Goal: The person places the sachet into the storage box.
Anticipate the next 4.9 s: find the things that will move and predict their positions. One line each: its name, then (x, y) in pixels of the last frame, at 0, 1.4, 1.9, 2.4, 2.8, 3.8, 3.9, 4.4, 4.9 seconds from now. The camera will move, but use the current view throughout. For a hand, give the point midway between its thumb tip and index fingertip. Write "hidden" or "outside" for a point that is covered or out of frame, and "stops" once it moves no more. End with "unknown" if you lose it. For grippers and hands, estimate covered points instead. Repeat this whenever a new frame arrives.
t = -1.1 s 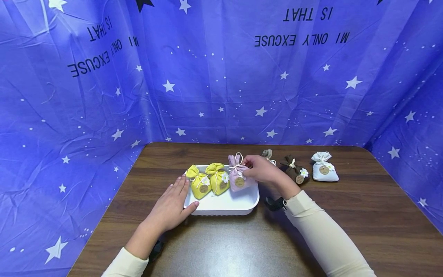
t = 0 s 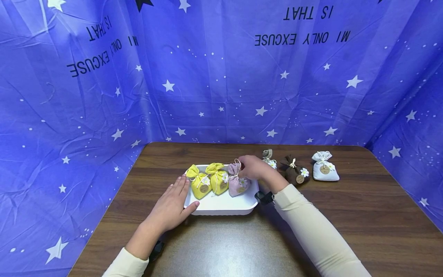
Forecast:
right hand: (242, 174) (312, 156) (333, 161) unknown

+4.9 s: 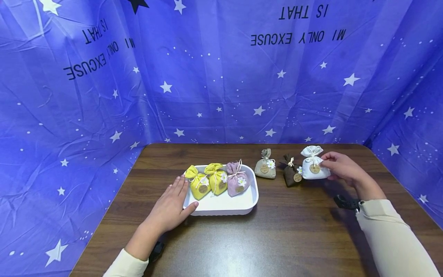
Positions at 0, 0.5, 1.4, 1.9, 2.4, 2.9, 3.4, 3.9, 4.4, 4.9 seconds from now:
white sachet: (314, 165) (306, 165) (287, 168) (279, 167) (266, 167) (255, 166) (243, 164) (230, 166) (219, 170) (208, 178)
right hand: (321, 164) (314, 163) (294, 165) (286, 164) (273, 164) (261, 162) (249, 159) (235, 161) (225, 164) (213, 171)

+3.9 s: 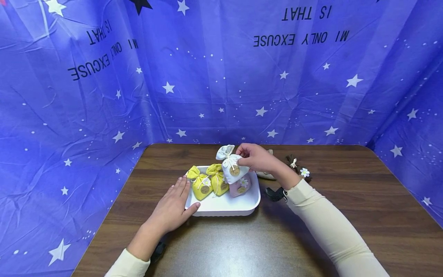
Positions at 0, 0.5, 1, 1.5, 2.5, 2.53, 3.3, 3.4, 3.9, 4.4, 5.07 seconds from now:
white sachet: (232, 167) (221, 170) (210, 179) (203, 189) (200, 195) stops
right hand: (238, 162) (227, 165) (215, 172) (208, 182) (206, 191) (207, 191) (218, 179) (224, 176) (264, 169) (301, 162) (305, 167)

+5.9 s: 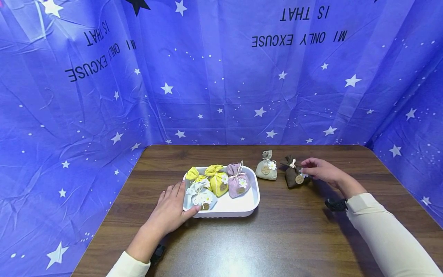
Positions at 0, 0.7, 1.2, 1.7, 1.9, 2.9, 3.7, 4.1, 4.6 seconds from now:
dark brown sachet: (296, 174) (294, 174) (294, 174) (292, 173) (292, 173) (290, 171) (285, 171) (281, 168) (273, 165)
right hand: (302, 169) (301, 170) (301, 171) (300, 172) (300, 172) (300, 169) (294, 169) (290, 166) (281, 162)

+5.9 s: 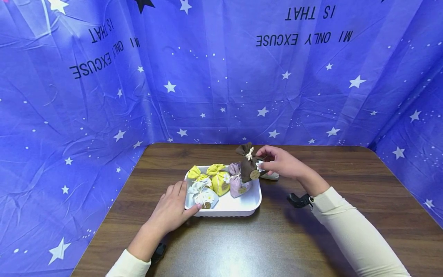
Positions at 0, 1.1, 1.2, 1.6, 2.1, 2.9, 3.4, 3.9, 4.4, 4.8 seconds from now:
dark brown sachet: (251, 167) (232, 179) (230, 182) (223, 187) (219, 191) (219, 194) (222, 196) stops
right hand: (258, 163) (238, 175) (235, 177) (229, 182) (225, 188) (226, 194) (231, 189) (256, 173) (275, 167) (277, 166)

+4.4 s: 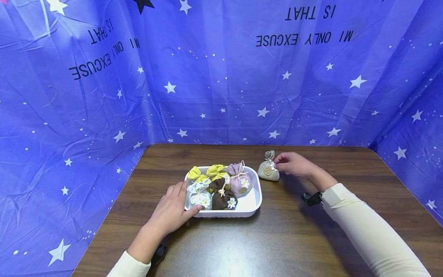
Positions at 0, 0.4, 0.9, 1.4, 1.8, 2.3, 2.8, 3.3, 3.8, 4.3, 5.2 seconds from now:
beige sachet: (269, 168) (269, 168) (267, 169) (268, 168) (267, 168) (269, 166) (270, 166) (273, 169) (276, 172) (275, 174) (247, 183)
right hand: (276, 167) (278, 166) (275, 167) (274, 167) (273, 166) (273, 165) (274, 164) (274, 165) (277, 167) (274, 167) (253, 175)

